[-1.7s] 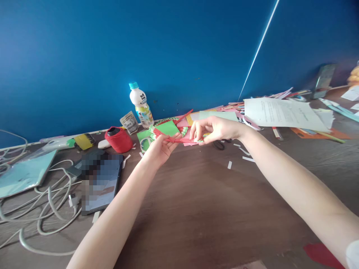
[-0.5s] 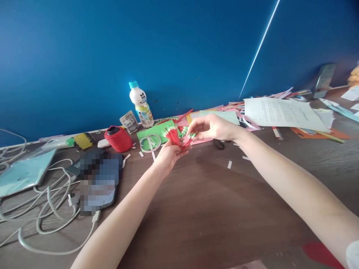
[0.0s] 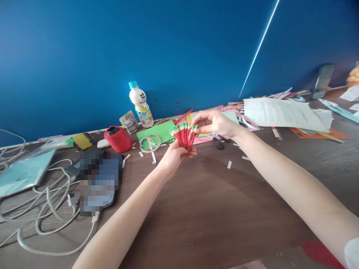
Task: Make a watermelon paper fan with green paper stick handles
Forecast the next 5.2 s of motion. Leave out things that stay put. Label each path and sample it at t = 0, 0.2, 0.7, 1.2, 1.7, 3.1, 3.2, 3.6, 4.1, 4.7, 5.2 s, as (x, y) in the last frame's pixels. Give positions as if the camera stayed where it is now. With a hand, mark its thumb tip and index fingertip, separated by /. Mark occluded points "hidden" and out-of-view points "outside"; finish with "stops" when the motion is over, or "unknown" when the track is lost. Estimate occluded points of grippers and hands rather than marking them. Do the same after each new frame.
red and green pleated watermelon paper fan: (185, 137) (185, 137) (187, 139) (189, 141) (190, 142) (192, 143) (192, 143) (193, 146) (194, 148) (194, 149) (195, 143)
left hand: (188, 153)/(191, 144) (188, 152)/(191, 145) (190, 156)/(193, 151) (192, 158)/(195, 152) (193, 158)/(197, 154) (198, 161)/(202, 158) (198, 161)/(202, 158) (198, 162)/(202, 159) (199, 163)/(202, 160) (197, 165)/(202, 162) (196, 158)/(201, 154)
right hand: (195, 133)/(192, 127) (195, 132)/(193, 127) (195, 136)/(192, 130) (194, 136)/(192, 130) (195, 136)/(192, 132) (193, 137)/(192, 132) (193, 137)/(192, 131) (192, 139)/(191, 133) (190, 138)/(190, 134) (191, 139)/(181, 132) (198, 133)/(187, 124)

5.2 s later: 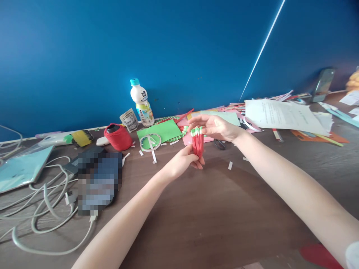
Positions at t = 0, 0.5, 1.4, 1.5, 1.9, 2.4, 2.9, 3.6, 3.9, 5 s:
red and green pleated watermelon paper fan: (197, 143) (197, 135) (195, 134) (195, 134) (196, 135) (198, 133) (197, 136) (191, 139) (194, 142) (185, 140)
left hand: (197, 158)/(203, 154) (200, 151)/(197, 154) (191, 150)/(192, 158) (192, 150)/(192, 159) (192, 151)/(189, 163) (195, 151)/(187, 159) (192, 152)/(189, 163) (193, 146)/(194, 153) (194, 149)/(199, 152) (188, 137)/(185, 150)
right hand: (201, 133)/(190, 123) (202, 126)/(195, 118) (202, 125)/(197, 117) (201, 125)/(198, 117) (201, 127)/(196, 118) (203, 124)/(198, 117) (201, 128)/(196, 121) (196, 140)/(185, 127) (196, 141)/(189, 133) (183, 136)/(174, 144)

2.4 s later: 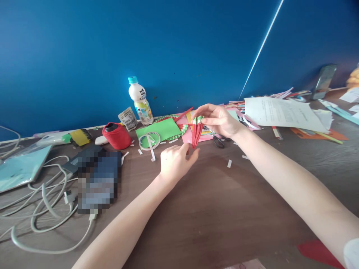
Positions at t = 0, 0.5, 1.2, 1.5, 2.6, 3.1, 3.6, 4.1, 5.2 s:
red and green pleated watermelon paper fan: (196, 132) (196, 134) (189, 137) (192, 140) (184, 139) (185, 139) (188, 138) (185, 136) (174, 124)
left hand: (194, 150)/(186, 158) (191, 150)/(188, 162) (192, 145)/(193, 152) (193, 147)/(198, 150) (187, 135)/(184, 148) (190, 137)/(186, 150) (196, 142)/(193, 149) (191, 143)/(188, 149) (167, 129)/(162, 134)
right hand: (201, 122)/(197, 114) (200, 126)/(195, 119) (195, 138)/(184, 125) (195, 139)/(188, 131) (181, 134)/(173, 143) (182, 136)/(178, 146) (186, 128)/(179, 139) (186, 127)/(176, 136) (187, 126)/(190, 130)

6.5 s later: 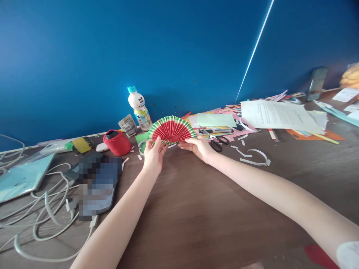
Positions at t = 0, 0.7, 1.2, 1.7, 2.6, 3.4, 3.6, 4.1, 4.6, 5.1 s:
red and green pleated watermelon paper fan: (172, 130) (169, 131) (167, 131) (169, 136) (176, 148) (164, 138) (164, 138) (167, 136) (164, 141) (164, 141)
left hand: (160, 136)/(156, 142) (158, 135)/(155, 136) (155, 136)/(152, 137) (150, 139)/(146, 139) (166, 151)/(159, 144) (156, 143)/(149, 137) (157, 145)/(151, 138) (166, 146)/(172, 140) (186, 160)/(189, 152) (186, 160)/(189, 152)
right hand: (185, 140)/(184, 136) (181, 142)/(180, 141) (179, 148)/(176, 147) (180, 146)/(179, 139) (190, 137)/(186, 137) (200, 146)/(199, 141) (206, 143)/(203, 142) (203, 136)/(200, 137) (206, 134)/(197, 136) (207, 134)/(201, 138)

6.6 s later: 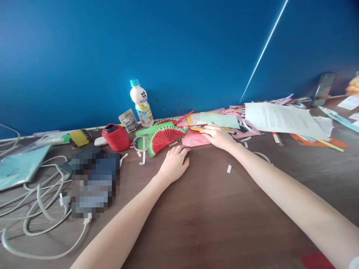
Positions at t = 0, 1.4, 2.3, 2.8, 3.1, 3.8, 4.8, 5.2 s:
right hand: (204, 133)/(200, 135) (203, 134)/(203, 137) (201, 137)/(201, 133) (204, 136)/(201, 136) (205, 135)/(202, 135) (209, 130)/(209, 132) (206, 132)/(204, 130) (205, 134)/(203, 130)

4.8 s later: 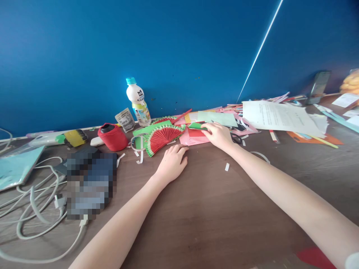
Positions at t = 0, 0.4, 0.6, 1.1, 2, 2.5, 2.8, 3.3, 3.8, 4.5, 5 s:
left hand: (185, 158)/(189, 151) (185, 157)/(189, 151) (185, 157)/(189, 151) (185, 157)/(189, 150) (185, 158)/(189, 150) (185, 158)/(189, 150) (185, 158)/(189, 150) (185, 158)/(189, 151) (185, 157)/(189, 150) (189, 152)/(192, 138) (197, 145)/(196, 138)
right hand: (204, 130)/(201, 129) (202, 133)/(201, 129) (201, 134)/(201, 129) (206, 130)/(201, 130) (201, 134)/(199, 130) (203, 130)/(201, 134) (204, 130)/(204, 135) (202, 129)/(206, 133) (201, 123)/(205, 127) (200, 124)/(202, 128) (203, 131)/(197, 131)

